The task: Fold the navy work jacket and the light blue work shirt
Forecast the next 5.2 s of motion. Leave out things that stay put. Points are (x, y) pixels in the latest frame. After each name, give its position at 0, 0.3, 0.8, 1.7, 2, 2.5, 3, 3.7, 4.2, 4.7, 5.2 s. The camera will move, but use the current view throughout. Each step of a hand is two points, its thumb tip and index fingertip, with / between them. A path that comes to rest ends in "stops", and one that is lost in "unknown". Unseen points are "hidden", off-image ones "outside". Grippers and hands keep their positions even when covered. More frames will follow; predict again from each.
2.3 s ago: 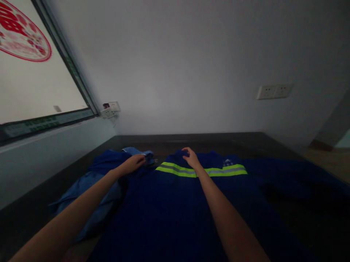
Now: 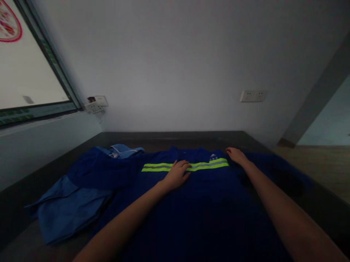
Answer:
left hand: (189, 172)/(192, 166) (202, 165)/(204, 158) (202, 166)/(204, 159) (202, 166)/(204, 160) (202, 166)/(204, 159) (202, 166)/(202, 158) (184, 148)/(185, 145) (176, 149)/(175, 147) (175, 147)/(176, 146) (173, 150)/(176, 146) (182, 166)/(187, 163)
right hand: (227, 151)/(224, 150) (231, 160)/(230, 155) (249, 150)/(247, 148) (194, 149)/(199, 150) (195, 146)/(198, 147) (200, 150)/(199, 148) (199, 155)/(198, 150) (199, 150)/(200, 148) (201, 147)/(198, 147) (194, 152)/(191, 152) (193, 157)/(190, 157)

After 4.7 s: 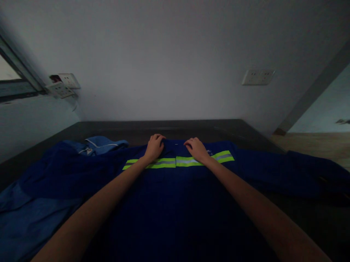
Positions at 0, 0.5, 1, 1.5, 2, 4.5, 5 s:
left hand: (163, 144)/(166, 138) (173, 163)/(178, 159) (163, 150)/(161, 141) (165, 154)/(163, 145) (155, 150)/(156, 142) unknown
right hand: (187, 145)/(184, 145) (186, 151)/(182, 151) (172, 144)/(168, 142) (161, 145)/(162, 141) (162, 145)/(161, 140) (146, 167)/(149, 158) (146, 166)/(149, 158)

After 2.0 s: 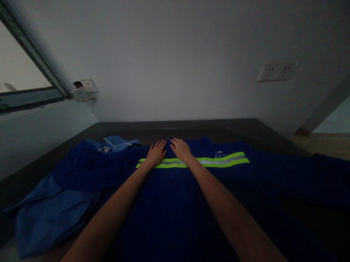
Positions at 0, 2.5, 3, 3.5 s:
right hand: (172, 144)/(171, 139) (157, 166)/(160, 157) stops

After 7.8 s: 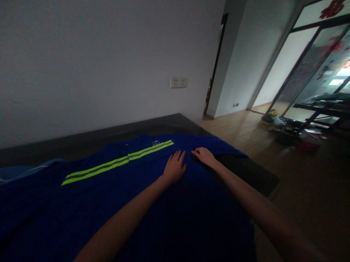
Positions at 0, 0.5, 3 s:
navy work jacket with reflective stripe: (150, 189) (151, 192) (141, 210)
left hand: (185, 164)/(185, 152) (183, 164)/(185, 151) outside

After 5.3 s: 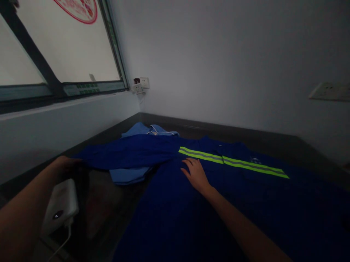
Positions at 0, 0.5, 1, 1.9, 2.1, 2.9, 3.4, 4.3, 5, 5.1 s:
right hand: (183, 167)/(182, 161) (173, 157)/(180, 147) (180, 146)/(183, 141) (238, 149)/(235, 150) (251, 155)/(248, 154) (266, 172)/(269, 179) (266, 174)/(268, 170) (285, 185)/(277, 175) (181, 139)/(181, 138) (175, 137)/(176, 135)

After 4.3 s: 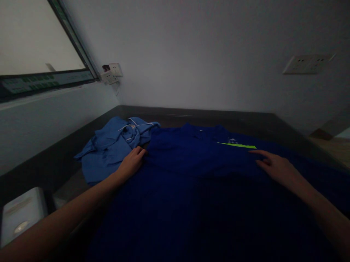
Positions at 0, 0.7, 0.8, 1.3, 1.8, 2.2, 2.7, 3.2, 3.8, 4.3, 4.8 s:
navy work jacket with reflective stripe: (198, 177) (197, 174) (195, 173) (193, 170) (189, 166) (189, 166) (189, 167) (193, 169) stops
right hand: (254, 160)/(249, 152) (158, 129)/(159, 128) (152, 128)/(155, 126) (151, 132)/(151, 133) (144, 131)/(145, 130) (142, 132)/(144, 128) (138, 131)/(138, 128) (153, 133)/(155, 132) (155, 128)/(157, 128) (157, 127)/(155, 126) (160, 125)/(160, 126)

